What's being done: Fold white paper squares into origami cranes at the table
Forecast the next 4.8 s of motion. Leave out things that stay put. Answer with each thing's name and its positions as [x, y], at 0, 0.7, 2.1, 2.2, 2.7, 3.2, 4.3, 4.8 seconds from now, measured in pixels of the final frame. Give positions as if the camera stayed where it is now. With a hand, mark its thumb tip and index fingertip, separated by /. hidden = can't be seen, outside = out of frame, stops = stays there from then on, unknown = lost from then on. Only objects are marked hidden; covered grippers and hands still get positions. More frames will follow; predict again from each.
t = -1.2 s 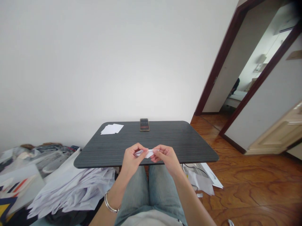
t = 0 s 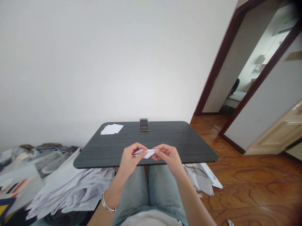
right hand: [155, 151]/[153, 150] [157, 150]/[153, 149] [154, 150]/[153, 156] [154, 150]/[153, 156] [152, 154]/[152, 158] [152, 156]/[150, 160] [153, 152]/[154, 156] [153, 148]/[153, 152]

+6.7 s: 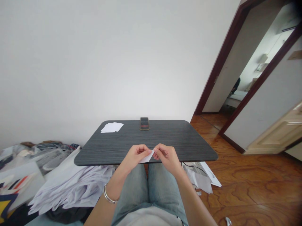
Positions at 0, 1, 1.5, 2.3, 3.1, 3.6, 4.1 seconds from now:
right hand: [154, 149]/[153, 156] [155, 146]/[155, 156] [154, 145]/[156, 153] [155, 143]/[157, 152] stops

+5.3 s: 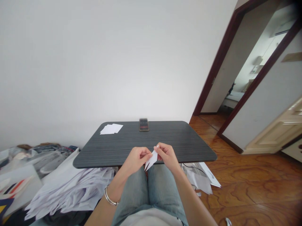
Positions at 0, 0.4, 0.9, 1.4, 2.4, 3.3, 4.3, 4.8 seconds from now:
right hand: [154, 147]/[157, 154] [156, 146]/[157, 152] [152, 150]/[155, 155] [151, 151]/[154, 155] [159, 143]/[155, 153] [155, 146]/[156, 152] [158, 143]/[160, 149] [158, 142]/[160, 148]

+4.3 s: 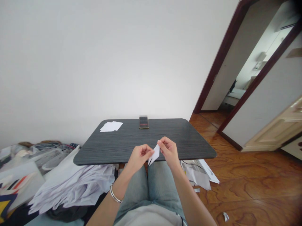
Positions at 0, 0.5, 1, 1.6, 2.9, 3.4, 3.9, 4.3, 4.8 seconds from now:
folded white origami paper: [155, 154] [155, 154] [154, 152] [154, 151] [150, 145] [150, 150] stops
left hand: [155, 152]/[153, 156] [156, 151]/[153, 157] [155, 150]/[151, 157] [151, 150]/[150, 156] [149, 147]/[147, 142] [148, 150]/[148, 148] [148, 151]/[149, 148] stops
right hand: [157, 141]/[160, 147] [158, 139]/[159, 145] [154, 143]/[155, 148] [153, 143]/[156, 150] [153, 146]/[155, 147] [152, 148]/[152, 148] [154, 148]/[153, 149] [156, 148]/[153, 149] [153, 147]/[153, 154]

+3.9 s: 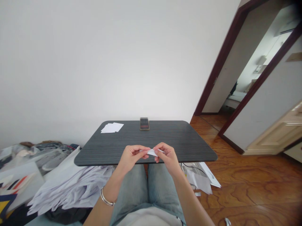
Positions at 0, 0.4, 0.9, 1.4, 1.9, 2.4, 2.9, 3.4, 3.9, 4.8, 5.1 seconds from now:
left hand: [149, 152]/[150, 150] [147, 152]/[150, 150] [149, 153]/[152, 151] [149, 155]/[150, 153] [150, 148]/[150, 147] [149, 146]/[151, 147] [148, 146]/[151, 146] [150, 148]/[151, 146] [151, 148]/[152, 147] stops
right hand: [155, 150]/[154, 151] [156, 149]/[153, 151] [153, 149]/[153, 155] [153, 149]/[153, 157] [153, 150]/[152, 155] [152, 151]/[152, 155] [155, 148]/[151, 156] [152, 150]/[152, 156] [151, 151]/[152, 157] stops

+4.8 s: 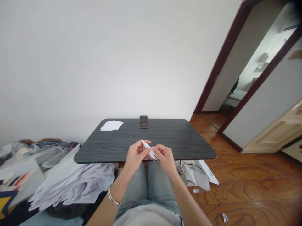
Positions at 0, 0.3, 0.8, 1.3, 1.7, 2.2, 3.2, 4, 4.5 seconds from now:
folded white origami paper: [150, 150] [150, 150] [149, 150] [148, 149] [148, 146] [151, 151] [152, 156] stops
left hand: [152, 148]/[151, 144] [152, 147]/[151, 143] [151, 147]/[150, 143] [147, 143]/[142, 144] [149, 145]/[147, 146] [152, 148]/[150, 152] [155, 152]/[153, 156] [156, 154]/[153, 157] [156, 154]/[153, 158]
right hand: [153, 147]/[153, 155] [154, 148]/[153, 154] [152, 148]/[153, 154] [150, 150]/[151, 155] [150, 150]/[150, 154] [157, 144]/[155, 145] [157, 147]/[157, 150] stops

